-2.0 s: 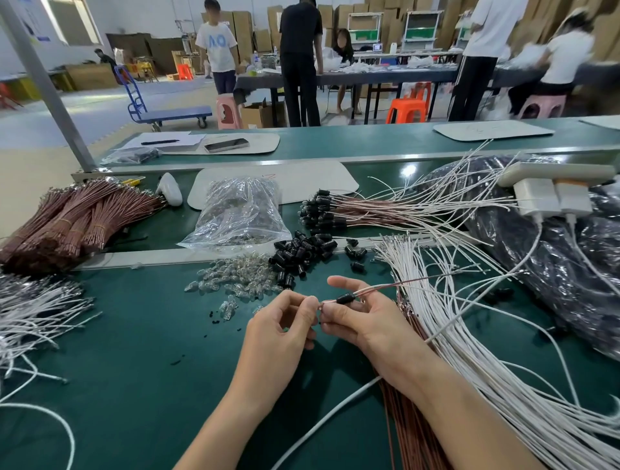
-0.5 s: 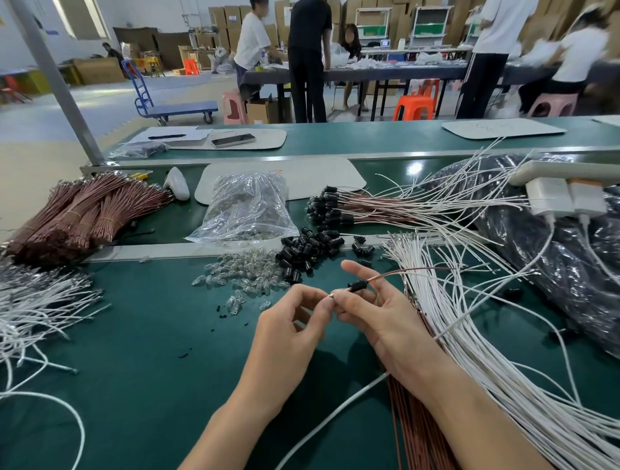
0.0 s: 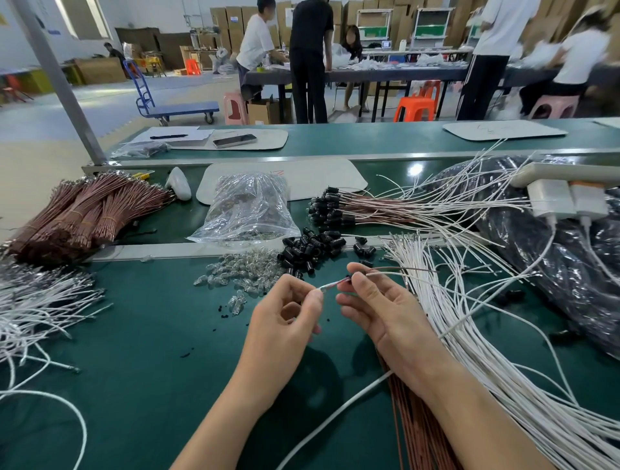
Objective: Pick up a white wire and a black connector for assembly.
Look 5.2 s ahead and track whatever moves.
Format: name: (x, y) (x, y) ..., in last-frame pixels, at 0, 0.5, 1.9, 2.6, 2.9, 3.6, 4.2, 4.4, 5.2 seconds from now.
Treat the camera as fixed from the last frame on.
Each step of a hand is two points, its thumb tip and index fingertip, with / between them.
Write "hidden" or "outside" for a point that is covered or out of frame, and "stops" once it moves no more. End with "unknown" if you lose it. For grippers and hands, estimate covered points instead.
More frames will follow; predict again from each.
black connector with brown and white wires: (355, 277) (366, 281) (363, 288) (350, 279) (356, 277) (359, 280) (362, 287) stops
left hand: (318, 294)/(317, 308) (323, 296)/(327, 312) (320, 297)/(322, 316) (311, 288)/(317, 304) (315, 288)/(319, 307) (319, 291)/(323, 309) (327, 297)/(334, 310) (319, 290)/(331, 312) (330, 299)/(333, 311)
right hand: (355, 279)/(343, 270) (337, 292)/(337, 273) (335, 301)/(332, 271) (357, 281)/(347, 270) (362, 285)/(355, 257) (350, 291)/(343, 263) (334, 299)/(333, 271) (337, 299)/(335, 269) (339, 297)/(337, 268)

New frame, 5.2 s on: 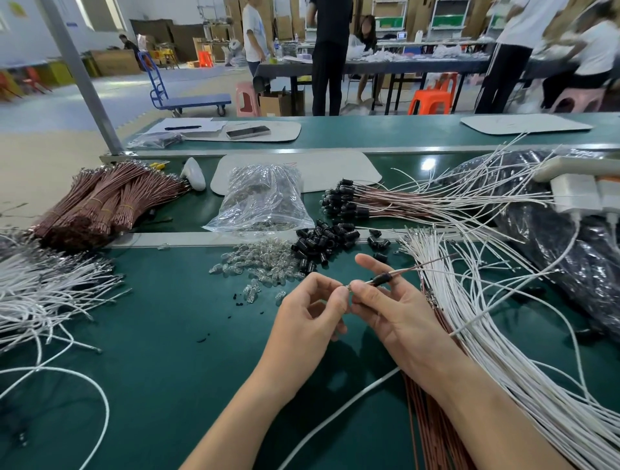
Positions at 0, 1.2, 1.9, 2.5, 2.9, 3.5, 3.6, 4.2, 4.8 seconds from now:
black connector with brown and white wires: (383, 279) (396, 275) (392, 276) (391, 276) (389, 281) (389, 282) (390, 281) (384, 281) (382, 283)
left hand: (345, 290)/(349, 301) (342, 287)/(345, 278) (350, 286)/(352, 279) (348, 285)/(349, 284) (344, 289)/(348, 288) (348, 295)/(358, 288) (346, 299)/(358, 285) (344, 299)/(348, 291) (346, 302)/(352, 293)
right hand: (355, 288)/(352, 259) (369, 279)/(366, 258) (366, 281)/(363, 261) (364, 283)/(362, 262) (360, 290)/(359, 270) (360, 293)/(353, 270) (362, 292)/(354, 269) (364, 288)/(362, 258) (360, 291)/(359, 260)

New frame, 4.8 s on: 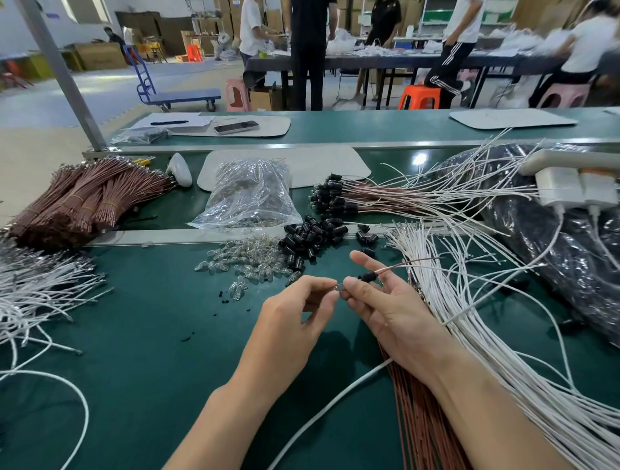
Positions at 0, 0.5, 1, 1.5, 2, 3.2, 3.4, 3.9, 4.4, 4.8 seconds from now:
black connector with brown and white wires: (369, 277) (369, 278) (367, 278) (366, 278) (366, 277) (372, 278) (368, 277) (351, 271) (346, 274) (345, 277)
small clear plastic insert: (338, 286) (338, 288) (338, 285) (337, 287) (337, 287) (335, 289) (332, 289) (326, 279) stops
left hand: (333, 297)/(338, 289) (334, 297)/(341, 289) (336, 294)/(334, 283) (339, 296)/(339, 288) (339, 296)/(334, 287) (339, 297)/(337, 286) (336, 295)/(332, 291) (327, 287)/(323, 283) stops
right hand: (346, 286)/(346, 255) (345, 286)/(357, 247) (344, 286)/(356, 252) (344, 289)/(352, 256) (343, 287)/(341, 262) (346, 284)/(337, 267) (344, 283)/(336, 264) (358, 266)/(336, 257) (349, 271)/(335, 269) (344, 280)/(330, 276)

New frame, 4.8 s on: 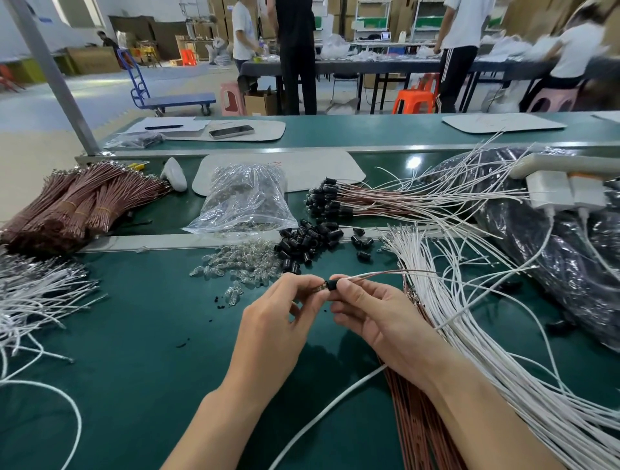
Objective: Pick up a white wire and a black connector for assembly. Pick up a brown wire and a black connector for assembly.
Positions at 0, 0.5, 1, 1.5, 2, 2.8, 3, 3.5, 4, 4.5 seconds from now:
black connector with brown and white wires: (341, 281) (340, 284) (348, 285) (343, 285) (342, 287) (347, 280) (352, 282) (308, 244) (368, 138) (372, 187)
left hand: (324, 296)/(322, 286) (323, 301)/(320, 289) (326, 290)/(322, 282) (326, 284)/(308, 302) (320, 287)/(307, 302) (321, 289)/(320, 279) (329, 293)/(331, 282) (226, 262)/(240, 253) (324, 145)/(324, 146) (309, 159)/(309, 164)
right hand: (340, 284)/(326, 280) (336, 291)/(324, 282) (335, 286)/(332, 281) (332, 284)/(328, 283) (334, 285)/(329, 285) (339, 276)/(324, 275) (337, 277)/(321, 278) (387, 243)/(372, 234) (445, 117)/(426, 122) (405, 174)/(398, 173)

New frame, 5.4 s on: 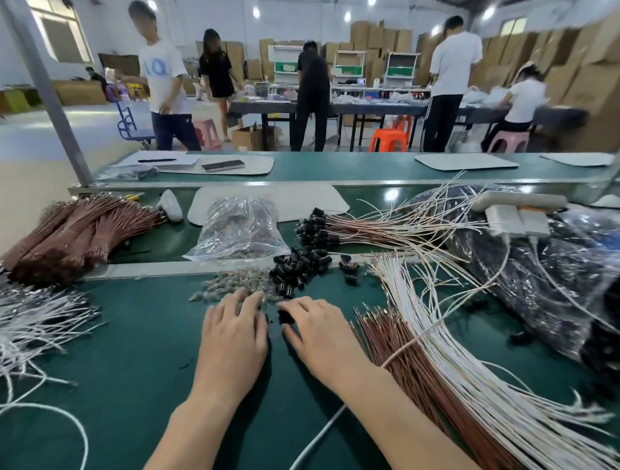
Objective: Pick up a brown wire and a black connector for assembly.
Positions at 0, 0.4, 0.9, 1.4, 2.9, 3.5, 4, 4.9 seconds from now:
black connector: (285, 317) (287, 319) (318, 285) (380, 273) (322, 290) (337, 279) (330, 280) (326, 284)
brown wire: hidden hidden hidden hidden (276, 292) (256, 290) (256, 292) (293, 290)
left hand: (259, 314)/(257, 292) (259, 314)/(261, 302) (279, 322)/(281, 305) (362, 342)/(356, 346) (263, 285)/(271, 285) (276, 284)/(281, 282) (278, 285)/(283, 284) (286, 286)/(290, 285)
right hand: (283, 319)/(278, 294) (289, 318)/(279, 309) (318, 288)/(311, 272) (377, 274)/(381, 265) (318, 296)/(314, 279) (342, 283)/(338, 271) (336, 284)/(333, 272) (327, 287)/(326, 275)

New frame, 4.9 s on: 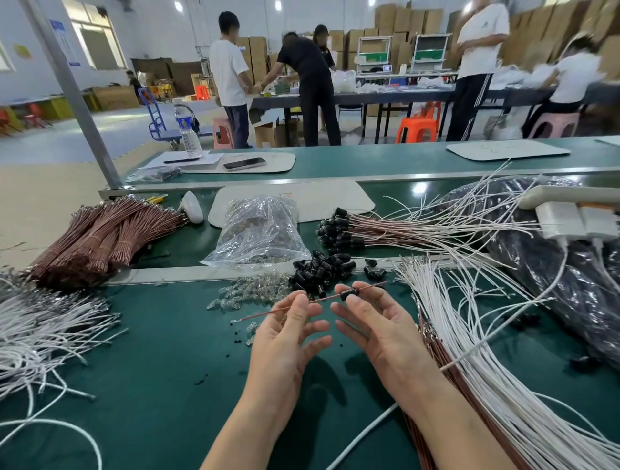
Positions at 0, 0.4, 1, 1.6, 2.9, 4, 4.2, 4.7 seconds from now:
black connector: (349, 295) (352, 292) (341, 299) (451, 276) (479, 277) (342, 306) (363, 294) (377, 290)
brown wire: (312, 301) (358, 287) (372, 285) (509, 268) hidden (374, 275) (384, 278) (391, 280)
white wire: hidden hidden hidden hidden (379, 173) (259, 320) (261, 310) (264, 307)
left hand: (305, 299)/(309, 296) (298, 297)/(304, 298) (317, 304)/(328, 308) (337, 318)/(345, 329) (383, 175)/(392, 180) (311, 307)/(319, 311) (282, 302)/(294, 307) (270, 306)/(283, 309)
right hand: (350, 300)/(349, 285) (351, 298)/(352, 284) (342, 302)/(342, 288) (447, 280)/(456, 268) (460, 277)/(474, 265) (339, 308)/(337, 296) (358, 297)/(360, 284) (376, 291)/(372, 275)

